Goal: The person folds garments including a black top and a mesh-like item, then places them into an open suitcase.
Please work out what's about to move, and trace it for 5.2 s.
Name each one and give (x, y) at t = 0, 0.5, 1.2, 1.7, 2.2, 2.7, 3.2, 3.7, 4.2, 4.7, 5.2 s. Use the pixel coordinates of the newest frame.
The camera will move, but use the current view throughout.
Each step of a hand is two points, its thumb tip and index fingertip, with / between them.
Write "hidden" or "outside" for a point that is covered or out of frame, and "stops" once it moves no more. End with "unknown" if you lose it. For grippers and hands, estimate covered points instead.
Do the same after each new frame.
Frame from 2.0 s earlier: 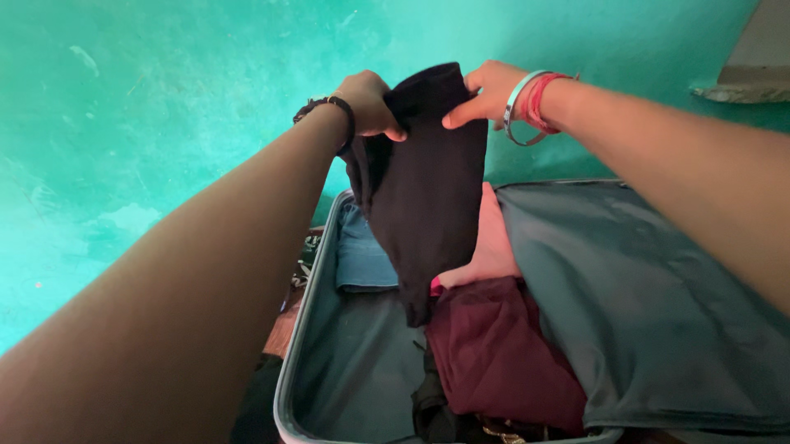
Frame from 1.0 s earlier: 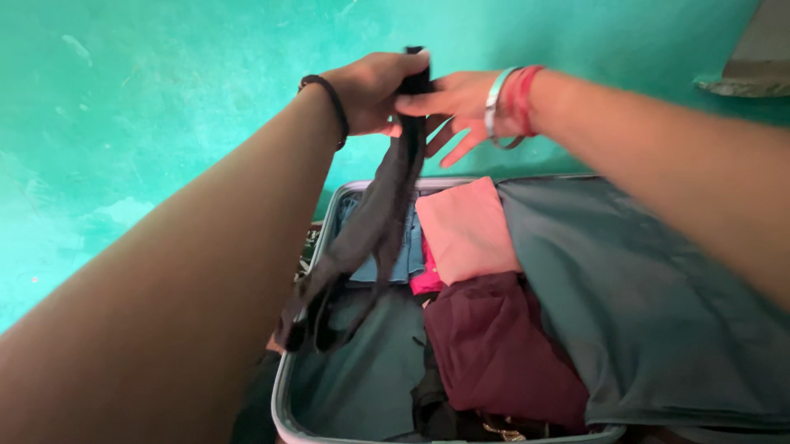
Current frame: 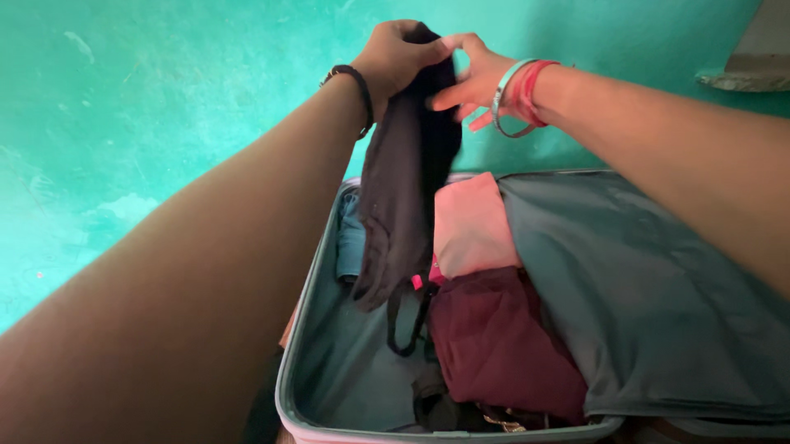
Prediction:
black tank top: (401, 179) (415, 192) (403, 191) (413, 172) (443, 182) (444, 198) (452, 177) (423, 135) (456, 157) (423, 157) (408, 170)
left hand: (448, 43)/(441, 55) (405, 6)/(411, 31) (421, 18)/(424, 52) outside/(352, 7) (446, 63)/(426, 84) (424, 146)/(406, 124) (448, 88)/(449, 97) (385, 3)/(354, 32) (472, 75)/(462, 118) (423, 77)/(422, 98) (409, 83)/(397, 101)
right hand: (433, 107)/(446, 54) (453, 122)/(459, 116) (431, 124)/(447, 119) (446, 151)/(466, 149) (480, 112)/(481, 104) (477, 132)/(481, 124) (439, 56)/(437, 69) (454, 136)/(450, 124) (468, 56)/(459, 83) (424, 72)/(414, 79) (438, 141)/(426, 84)

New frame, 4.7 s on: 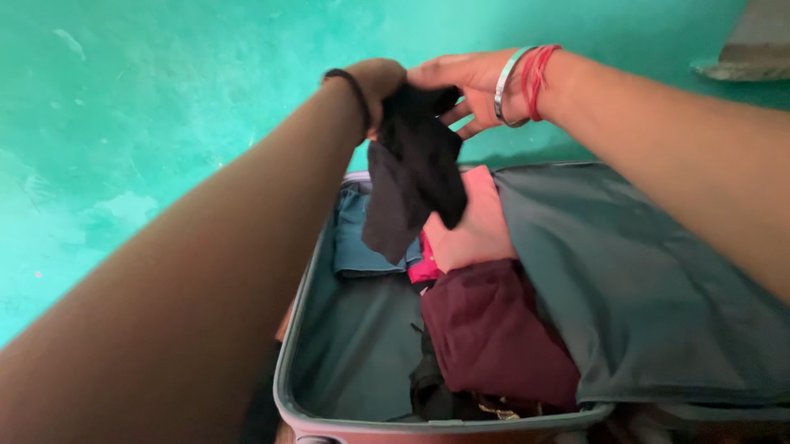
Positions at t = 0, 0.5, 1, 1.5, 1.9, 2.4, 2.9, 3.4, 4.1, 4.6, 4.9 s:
black tank top: (413, 160) (400, 174) (414, 160) (407, 186) (435, 173) (412, 221) (401, 166) (404, 206) (377, 192) (411, 182) (426, 195)
left hand: (413, 82)/(412, 103) (398, 88)/(387, 105) (423, 96)/(418, 110) (421, 70)/(419, 98) (446, 53)/(448, 101) (409, 71)/(408, 75) (412, 69)/(384, 58) (374, 93)/(372, 81) (290, 157)/(284, 150) (266, 87)/(270, 96) (307, 80)/(297, 81)
right hand: (412, 78)/(403, 84) (428, 145)/(415, 89) (429, 73)/(422, 71) (418, 96)/(412, 91) (441, 53)/(449, 49) (402, 69)/(416, 70) (413, 30)/(424, 38) (420, 17)/(424, 31) outside (593, 12)/outside (547, 32)/(552, 15)

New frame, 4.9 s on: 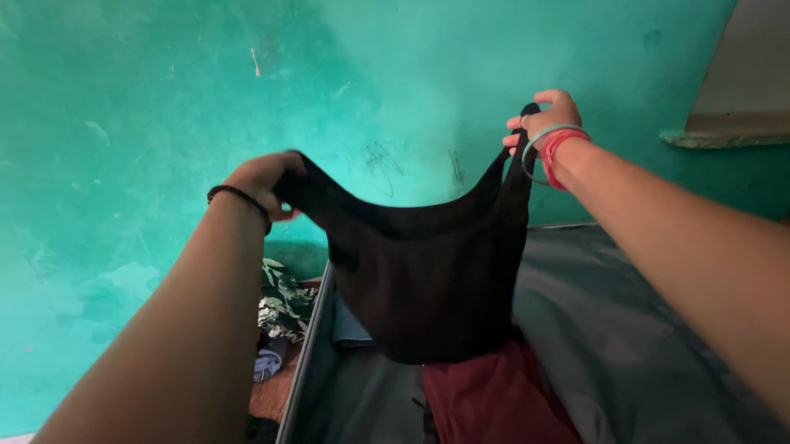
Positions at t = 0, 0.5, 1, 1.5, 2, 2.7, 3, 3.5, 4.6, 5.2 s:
black tank top: (422, 271) (405, 262) (406, 267) (417, 261) (395, 287) (407, 230) (403, 245) (403, 256) (405, 247) (415, 236)
left hand: (305, 167)/(296, 167) (284, 163)/(289, 155) (277, 135)/(275, 115) (283, 160)/(276, 151) (274, 125)/(278, 138) (347, 113)/(352, 117) (393, 106)/(381, 108) (416, 99)/(411, 118) (403, 117)/(385, 113) (393, 110)/(395, 116)
right hand: (528, 119)/(531, 103) (534, 98)/(539, 119) (525, 91)/(536, 125) (523, 81)/(517, 98) (509, 69)/(508, 93) (445, 100)/(444, 95) (420, 118)/(405, 105) (412, 112)/(405, 93) (398, 100)/(412, 113) (387, 90)/(391, 107)

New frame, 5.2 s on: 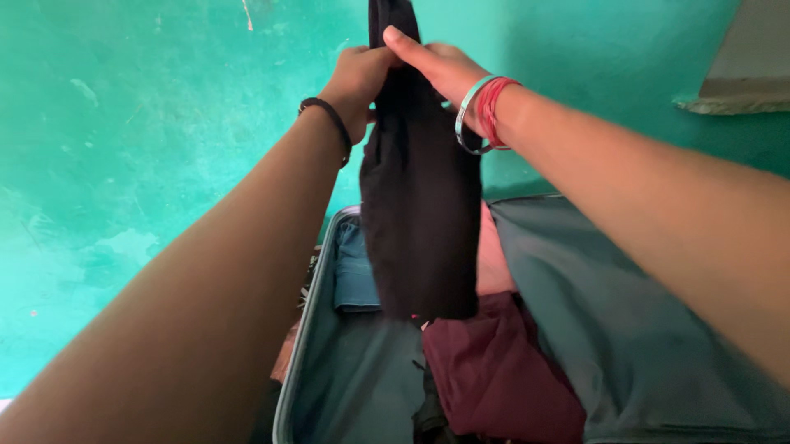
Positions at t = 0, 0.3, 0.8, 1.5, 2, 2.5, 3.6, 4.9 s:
black tank top: (420, 197) (388, 196) (397, 149) (417, 148) (391, 127) (408, 119) (421, 142) (414, 130)
left hand: (399, 60)/(401, 68) (375, 38)/(383, 60) (388, 70)/(400, 74) (386, 67)/(392, 66) (345, 46)/(362, 60) (340, 32)/(353, 48) (352, 107)/(358, 132) (364, 93)/(356, 83)
right hand: (394, 33)/(396, 57) (388, 101)/(394, 113) (426, 41)/(418, 66) (449, 52)/(446, 57) (448, 72)/(453, 35) (453, 49)/(447, 38) (444, 75)/(431, 59) (450, 76)/(445, 75)

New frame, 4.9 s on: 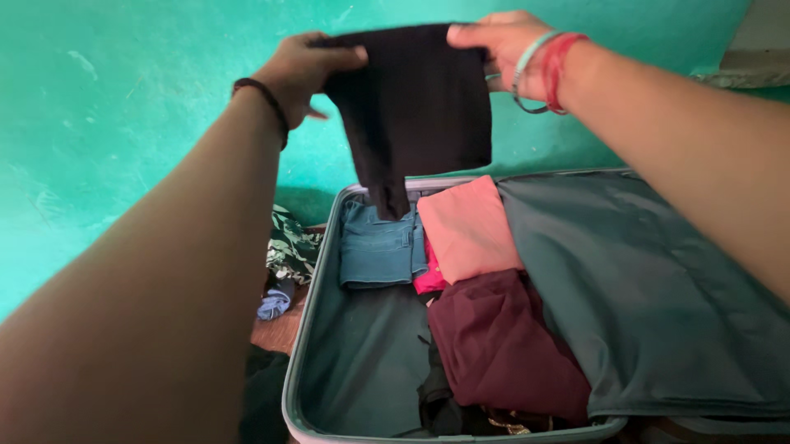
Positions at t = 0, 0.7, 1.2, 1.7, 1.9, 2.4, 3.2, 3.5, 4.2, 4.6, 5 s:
black tank top: (413, 101) (407, 68) (431, 153) (481, 171) (500, 270) (498, 295) (501, 326) (487, 328) (484, 333) (488, 330) (491, 329)
left hand: (362, 61)/(353, 52) outside/(354, 10) (401, 125)/(408, 128) (460, 179)/(460, 160) (482, 275)/(486, 249) (484, 293)/(486, 293) (493, 313)/(496, 312) (471, 318)/(450, 321) (486, 324)/(464, 297) (477, 325)/(444, 304) (455, 310)/(442, 308)
right hand: (450, 42)/(446, 42) (441, 13)/(423, 29) (460, 121)/(447, 124) (509, 152)/(497, 160) (518, 241)/(513, 244) (521, 271)/(514, 269) (519, 296)/(533, 293) (509, 301)/(536, 285) (487, 316)/(496, 289) (500, 329)/(502, 300) (532, 348)/(535, 340)

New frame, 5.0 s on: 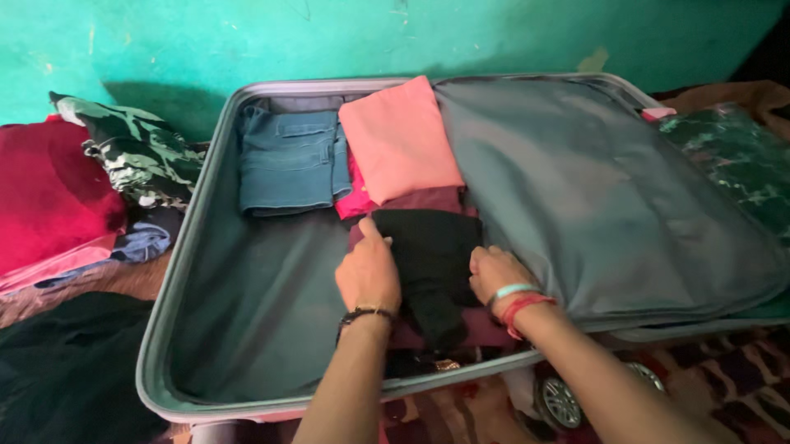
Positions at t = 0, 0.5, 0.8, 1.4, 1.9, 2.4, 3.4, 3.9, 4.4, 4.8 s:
left hand: (387, 238)/(371, 236) (416, 214)/(403, 211) (441, 232)/(420, 208) (454, 241)/(425, 212) (451, 346)/(434, 236) (443, 354)/(429, 241) (439, 201)/(411, 179) (428, 223)/(412, 203) (418, 204)/(398, 186) (413, 214)/(392, 196)
right hand: (473, 278)/(478, 269) (458, 223)/(457, 201) (441, 242)/(446, 217) (436, 247)/(446, 218) (430, 304)/(436, 234) (453, 330)/(436, 244) (417, 217)/(426, 201) (418, 229)/(428, 202) (422, 219)/(422, 187) (414, 220)/(419, 193)

